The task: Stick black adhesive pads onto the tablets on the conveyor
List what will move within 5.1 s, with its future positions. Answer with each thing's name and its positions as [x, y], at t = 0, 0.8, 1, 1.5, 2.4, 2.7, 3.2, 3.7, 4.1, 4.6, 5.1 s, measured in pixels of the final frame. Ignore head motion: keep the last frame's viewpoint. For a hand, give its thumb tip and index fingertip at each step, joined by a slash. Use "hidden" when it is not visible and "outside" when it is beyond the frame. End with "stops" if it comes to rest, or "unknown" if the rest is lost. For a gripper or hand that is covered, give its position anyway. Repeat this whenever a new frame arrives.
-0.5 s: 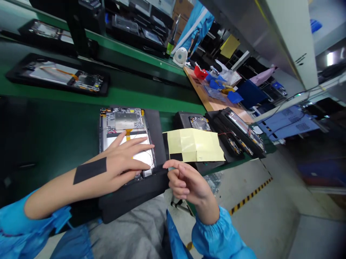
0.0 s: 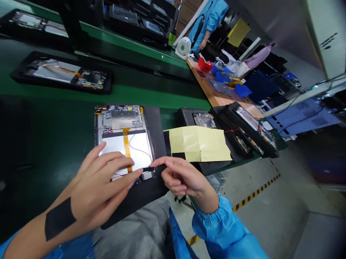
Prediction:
black adhesive strip: [149, 170] [146, 169] [146, 170] [146, 169] [147, 171] [150, 166] [155, 164] [158, 159] [152, 170] [150, 170] [149, 169]
left hand: [122, 177]/[139, 175] [121, 179]/[140, 176] [120, 181]/[137, 179] [119, 182]/[138, 177] [120, 179]/[141, 174] [123, 181]/[142, 178] [126, 174]/[140, 175] [133, 177]/[148, 174] [120, 190]/[134, 180] [130, 186]/[142, 174] [133, 183]/[144, 175]
right hand: [162, 161]/[152, 168] [143, 167]/[152, 170] [144, 166]/[151, 171] [146, 165]/[152, 171] [146, 169]/[153, 173] [150, 161]/[155, 167] [155, 166]/[158, 170] [159, 164]/[162, 161] [155, 169]/[153, 169] [152, 168]/[151, 171] [152, 168]/[153, 169]

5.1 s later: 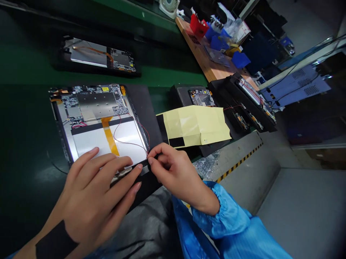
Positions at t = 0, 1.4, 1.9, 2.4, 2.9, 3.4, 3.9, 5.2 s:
black adhesive strip: hidden hidden hidden [167, 181] [164, 135] [154, 138] [153, 137] [153, 135]

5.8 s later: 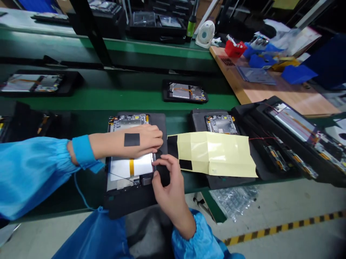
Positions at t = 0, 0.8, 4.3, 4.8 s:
black adhesive strip: [159, 156] [168, 164] hidden [157, 145]
left hand: [158, 148]/[152, 151] [153, 161]/[150, 166] unknown
right hand: [159, 172]/[159, 160] [159, 182]/[167, 168] [134, 191]/[143, 164] [157, 163]/[160, 145]

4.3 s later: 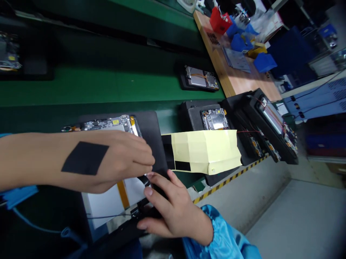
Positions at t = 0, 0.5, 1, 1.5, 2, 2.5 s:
black adhesive strip: hidden [159, 166] [155, 171] [146, 167] [145, 164] [146, 169]
right hand: [137, 229]/[140, 190] [164, 192]/[164, 168] [159, 179]/[160, 176] [152, 171]/[151, 173] [150, 166]/[150, 173] [144, 160]/[138, 161]

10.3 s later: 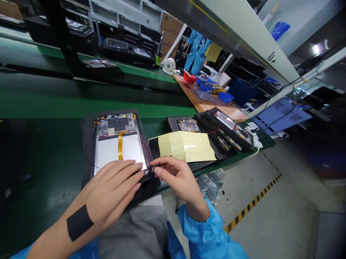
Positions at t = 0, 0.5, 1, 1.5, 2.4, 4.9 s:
left hand: [135, 183]/[147, 173] [120, 177]/[135, 170] [119, 174]/[133, 171] [122, 176]/[132, 172] [116, 171]/[134, 171] unknown
right hand: [150, 170]/[149, 166] [144, 172]/[142, 168] [135, 173]/[138, 168] [141, 170]/[128, 169] [134, 164]/[137, 168] [41, 214]/[50, 226]

